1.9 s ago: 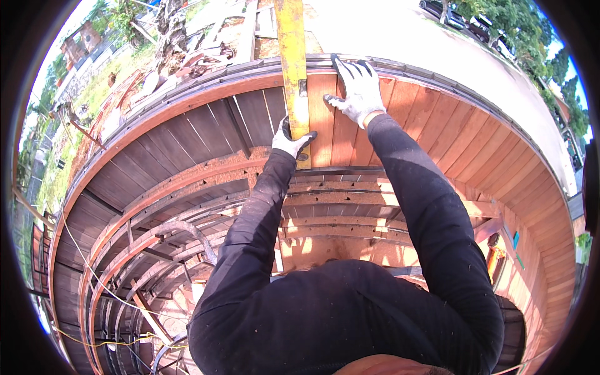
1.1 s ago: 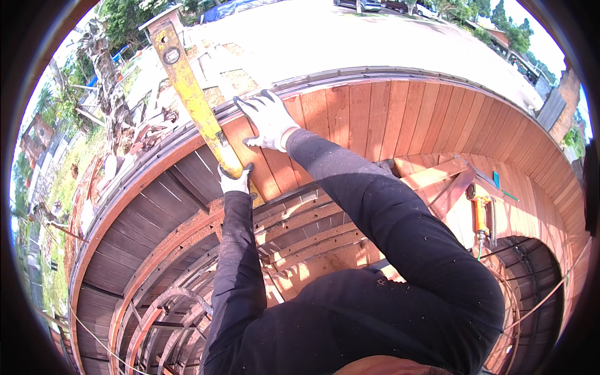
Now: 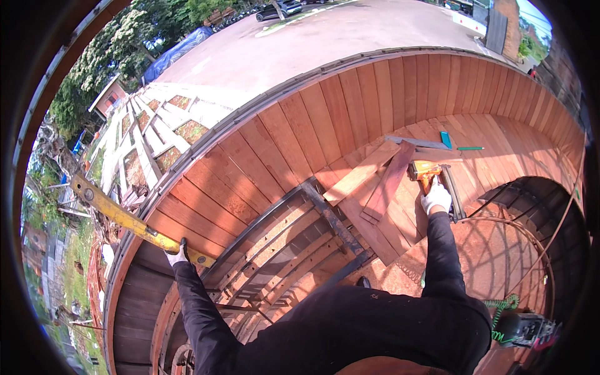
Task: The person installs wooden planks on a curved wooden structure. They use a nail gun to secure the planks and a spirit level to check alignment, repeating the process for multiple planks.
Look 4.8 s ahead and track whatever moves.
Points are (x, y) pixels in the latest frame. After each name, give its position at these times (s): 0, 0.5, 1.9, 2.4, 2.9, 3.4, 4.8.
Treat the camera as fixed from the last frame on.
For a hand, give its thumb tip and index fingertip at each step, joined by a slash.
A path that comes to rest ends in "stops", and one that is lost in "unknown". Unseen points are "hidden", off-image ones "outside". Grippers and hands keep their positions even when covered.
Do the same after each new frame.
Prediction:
yellow spirit level: (129, 221) (136, 226) (139, 212) (139, 213) (144, 211) (145, 217) (147, 220)
orange pneumatic nail gun: (429, 180) (441, 182) (168, 244) (170, 239) (163, 249) (217, 260) (235, 264)
left hand: (182, 238)/(164, 238) (178, 236)/(162, 240) (192, 234)/(179, 235) (194, 233)/(180, 235) (194, 233)/(183, 233) (194, 232)/(180, 235) (193, 233)/(178, 235)
right hand: (425, 193)/(436, 175) (437, 199)/(447, 185) (196, 243)/(183, 224) (197, 241)/(186, 221) (189, 248)/(178, 230) (240, 262)/(228, 243) (254, 264)/(243, 248)

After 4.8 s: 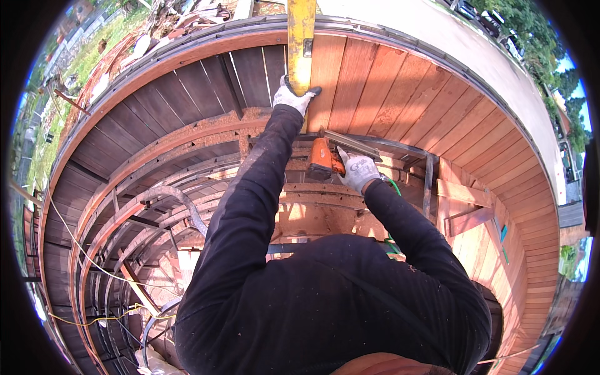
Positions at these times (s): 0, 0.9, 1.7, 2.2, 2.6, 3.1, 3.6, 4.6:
yellow spirit level: (301, 33) (298, 37) (356, 51) stops
orange pneumatic nail gun: (331, 157) (443, 145) (523, 254) (526, 256) (526, 254) (528, 253) (523, 251) (483, 239)
left hand: (318, 91)/(291, 76) (311, 91)/(283, 73) (426, 247)/(435, 238) (447, 256)/(444, 260) (447, 254)/(450, 246) (445, 256)/(448, 245) (444, 253)/(449, 246) (389, 244)/(392, 236)
right hand: (340, 172)/(341, 148) (409, 167)/(413, 156) (497, 240)/(487, 239) (499, 248)/(491, 245) (499, 244)/(493, 242) (499, 241)/(492, 240) (493, 241)/(486, 239) (471, 243)/(485, 232)

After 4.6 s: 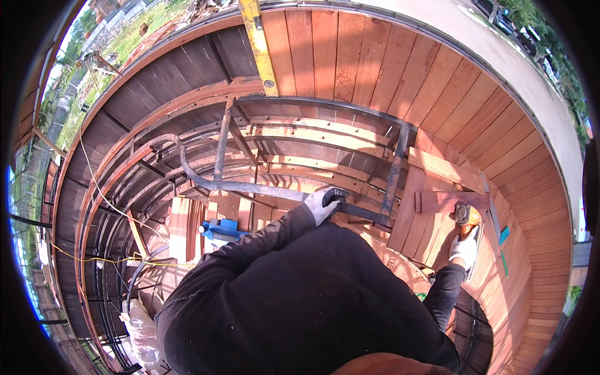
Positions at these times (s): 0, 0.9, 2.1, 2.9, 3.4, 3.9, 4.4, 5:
yellow spirit level: (254, 26) (254, 26) (234, 27) (494, 198) (475, 207) (460, 180) (386, 166) (386, 166)
orange pneumatic nail gun: (466, 225) (465, 212) hidden (461, 224) stops
left hand: (339, 202)/(344, 195) (322, 185)/(325, 179) (281, 177)/(279, 171) (269, 178)/(265, 174) (262, 173)/(260, 172) (263, 165)/(259, 163) (260, 163)/(257, 160) (207, 241)/(199, 243)
right hand: (459, 237)/(478, 226) (469, 217)/(486, 212) (257, 1)/outside (527, 230)/(528, 225) (495, 217)/(503, 220) (504, 193)/(507, 205) (369, 131)/(369, 115) (298, 199)/(298, 181)

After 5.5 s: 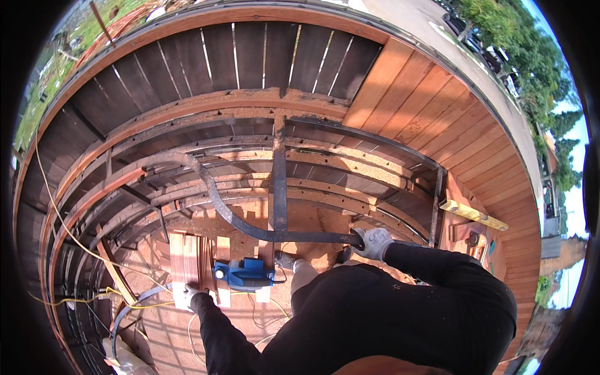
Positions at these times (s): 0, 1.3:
short reddish wooden plank: (185, 269) (177, 208)
left hand: (208, 292)/(185, 286) (223, 228)/(194, 214)
right hand: (355, 248)/(358, 231) (347, 242)/(344, 223)

